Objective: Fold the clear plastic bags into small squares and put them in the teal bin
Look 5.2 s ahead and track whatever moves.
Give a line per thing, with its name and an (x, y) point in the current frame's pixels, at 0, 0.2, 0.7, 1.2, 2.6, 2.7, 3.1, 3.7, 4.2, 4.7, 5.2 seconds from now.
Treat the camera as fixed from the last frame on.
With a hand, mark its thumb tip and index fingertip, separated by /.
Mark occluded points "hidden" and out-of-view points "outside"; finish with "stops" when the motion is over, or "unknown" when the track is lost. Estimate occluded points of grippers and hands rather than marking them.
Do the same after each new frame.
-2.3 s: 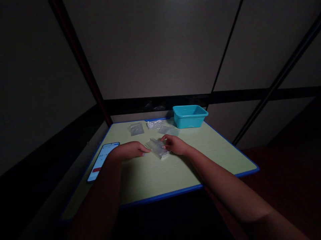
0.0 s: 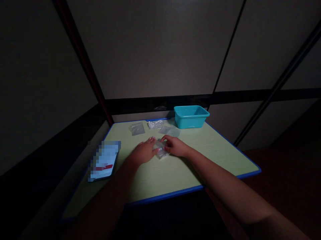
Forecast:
left hand: (159, 149)/(157, 140) (160, 150)/(157, 140) (162, 150)/(159, 141) (164, 153)/(158, 141) unknown
right hand: (165, 148)/(161, 143) (165, 146)/(162, 143) (164, 145)/(161, 141) (163, 146)/(162, 144) (165, 146)/(164, 143) (165, 145)/(164, 142) (167, 152)/(164, 144) (167, 145)/(169, 142) (167, 147)/(171, 146) (171, 151)/(172, 150) (172, 147)/(173, 145)

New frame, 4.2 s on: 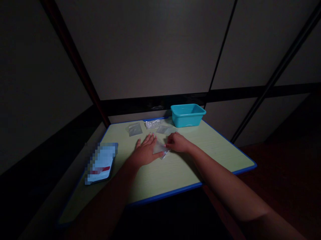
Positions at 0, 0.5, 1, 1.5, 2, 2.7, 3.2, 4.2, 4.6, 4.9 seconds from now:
left hand: (164, 152)/(158, 137) (165, 155)/(161, 139) (162, 148)/(159, 138) (160, 150)/(156, 140) (160, 150)/(162, 141) (162, 150)/(165, 145) (160, 148)/(161, 140) (150, 139)/(150, 138) (151, 146)/(150, 146) (150, 148)/(150, 149)
right hand: (165, 146)/(169, 145) (168, 150)/(170, 149) (169, 146)/(171, 144) (164, 150)/(164, 135) (166, 150)/(166, 134) (164, 153)/(165, 134) (163, 148)/(164, 133) (168, 142)/(167, 133) (167, 145)/(166, 141) (167, 147)/(166, 144)

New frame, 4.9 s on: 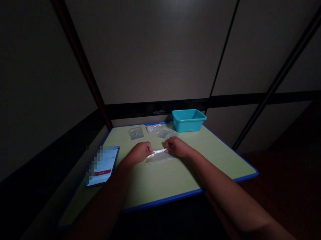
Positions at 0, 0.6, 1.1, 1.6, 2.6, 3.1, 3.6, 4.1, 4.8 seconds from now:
folded clear plastic bag: (167, 135) (167, 135) (167, 135) (167, 135) (167, 135) (166, 134) (166, 135) (160, 137) (162, 139)
left hand: (151, 153)/(151, 153) (154, 148)/(155, 148) (157, 149)/(156, 140) (161, 152)/(161, 142) (159, 151)/(155, 139) (176, 159)/(172, 143) (171, 157)/(165, 146) unknown
right hand: (168, 151)/(167, 149) (165, 150)/(164, 150) (166, 148)/(165, 149) (165, 140)/(163, 134) (163, 150)/(161, 140) (166, 151)/(164, 139) (165, 147)/(163, 138) (164, 143)/(162, 140) (173, 137)/(169, 132)

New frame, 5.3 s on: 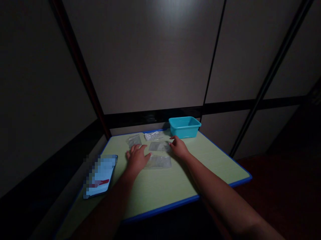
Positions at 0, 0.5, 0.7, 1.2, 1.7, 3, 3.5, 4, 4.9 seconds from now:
left hand: (149, 153)/(146, 146) (153, 155)/(151, 149) (153, 157)/(151, 151) (154, 159)/(148, 152) (152, 155)/(146, 155) (175, 171)/(170, 154) (177, 178)/(165, 154) (174, 166)/(166, 150) (159, 157)/(147, 152)
right hand: (170, 144)/(170, 140) (168, 145)/(169, 144) (169, 145)/(169, 144) (170, 144)/(172, 145) (170, 143)/(173, 147) (169, 154)/(173, 153) (165, 154)/(168, 152) (166, 153)/(167, 151) (166, 156)/(162, 146)

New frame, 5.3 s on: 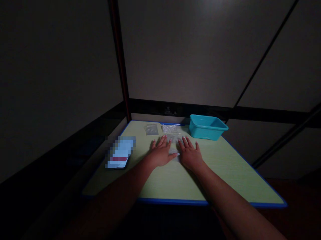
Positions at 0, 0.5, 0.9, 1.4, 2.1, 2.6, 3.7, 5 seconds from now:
left hand: (178, 153)/(171, 140) (176, 155)/(167, 143) (174, 153)/(173, 141) (174, 154)/(168, 142) (172, 151)/(171, 146) (172, 153)/(169, 147) (174, 153)/(174, 152) (174, 155)/(169, 156)
right hand: (180, 152)/(179, 141) (181, 151)/(180, 141) (181, 151)/(179, 141) (182, 148)/(180, 141) (184, 145)/(184, 144) (182, 146)/(183, 145) (181, 152)/(182, 149) (179, 162)/(180, 139)

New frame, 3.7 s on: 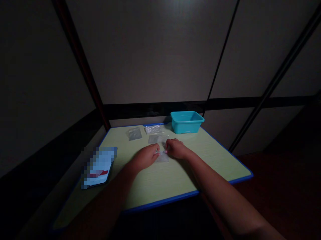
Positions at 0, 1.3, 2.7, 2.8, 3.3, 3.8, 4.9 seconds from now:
clear plastic bag: (160, 156) (161, 158) (160, 157) (160, 156) (160, 157) (153, 151) (160, 154)
left hand: (159, 154)/(159, 153) (160, 156)/(155, 158) (166, 161)/(156, 158) (166, 161)/(156, 158) (165, 161)/(158, 154) (174, 167)/(168, 151) (160, 156)/(157, 144)
right hand: (166, 151)/(167, 148) (165, 161)/(164, 138) (162, 158)/(163, 138) (162, 158)/(164, 139) (164, 151)/(165, 138) (167, 150)/(167, 138) (166, 146)/(171, 145)

